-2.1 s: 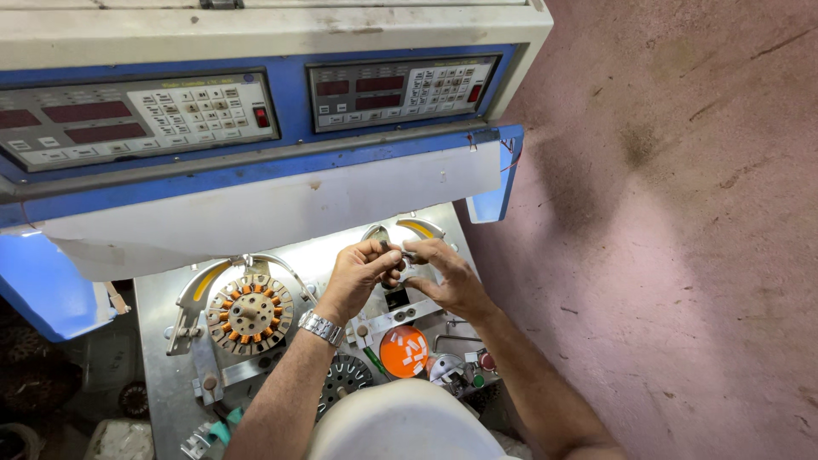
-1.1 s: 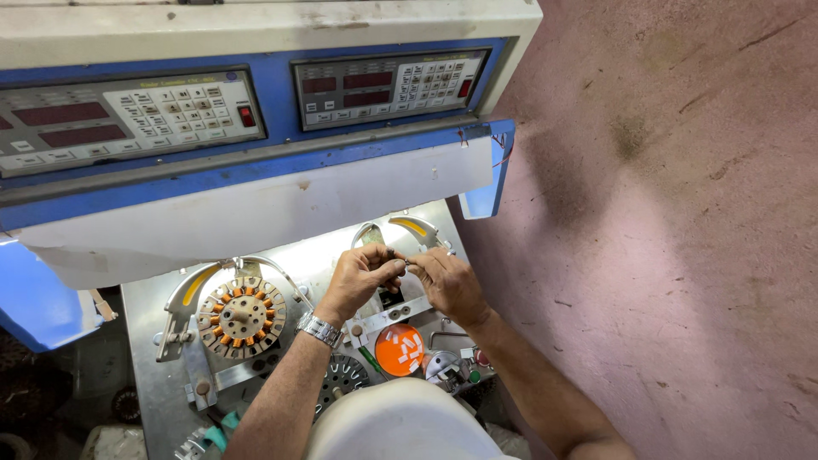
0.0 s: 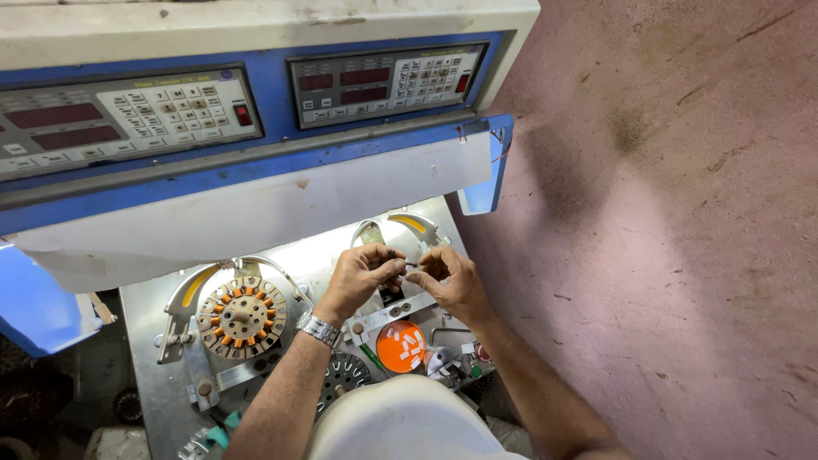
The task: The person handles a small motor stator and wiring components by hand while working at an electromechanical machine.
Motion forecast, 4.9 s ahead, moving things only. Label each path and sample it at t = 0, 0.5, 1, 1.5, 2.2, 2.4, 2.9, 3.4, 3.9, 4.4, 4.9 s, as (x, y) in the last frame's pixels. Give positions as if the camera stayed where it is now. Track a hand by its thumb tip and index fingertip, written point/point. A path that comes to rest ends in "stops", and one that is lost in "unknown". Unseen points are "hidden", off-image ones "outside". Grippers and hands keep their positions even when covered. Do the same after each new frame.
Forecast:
small black cylindrical component: (401, 262) (405, 260) (396, 257) (405, 274) (419, 284) (415, 283) (418, 280) (414, 279) (413, 278) (438, 290) (460, 304)
small silver metal fitting: (414, 266) (416, 263) (468, 273) (467, 295) hidden hidden hidden hidden hidden hidden hidden
left hand: (399, 263)/(403, 259) (401, 261)/(406, 256) (400, 263)/(404, 258) (411, 280)/(415, 272) (425, 293)/(426, 286) (422, 293)/(425, 287) (425, 290)/(424, 290) (421, 290)/(421, 286) (418, 286)/(421, 285) (447, 299)/(445, 297) (473, 316)/(462, 312)
right hand: (412, 272)/(422, 267) (425, 261)/(424, 266) (476, 274)/(476, 276) (473, 293)/(474, 286) (440, 293)/(433, 293) (434, 294)/(433, 294) (438, 280)/(427, 269) (436, 286)/(435, 291) (463, 298)/(460, 301) (472, 302)/(470, 291) (467, 301)/(463, 293)

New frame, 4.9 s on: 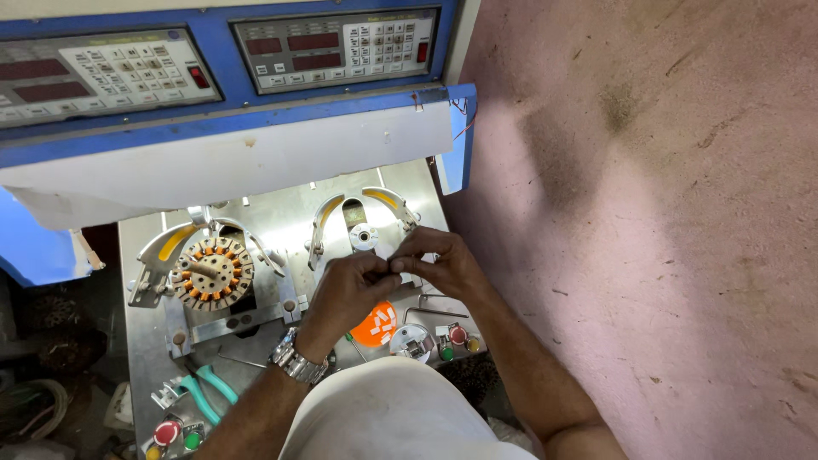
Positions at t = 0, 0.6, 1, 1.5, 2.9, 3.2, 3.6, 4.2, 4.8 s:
small black cylindrical component: (387, 266) (324, 207) (314, 195) (321, 192) (326, 183) (322, 179) (314, 181) stops
left hand: (398, 278)/(392, 275) (330, 220)/(322, 190) (327, 215)/(307, 175) (328, 204)/(336, 206) (326, 194)/(332, 195) (320, 190)/(327, 191) (315, 190)/(322, 191) stops
right hand: (395, 263)/(393, 255) (331, 216)/(338, 201) (324, 199)/(324, 194) (324, 191)/(326, 192) (333, 181)/(335, 183) (332, 178)/(329, 182) (329, 181)/(328, 185) (328, 193)/(329, 176) (325, 194)/(323, 175)

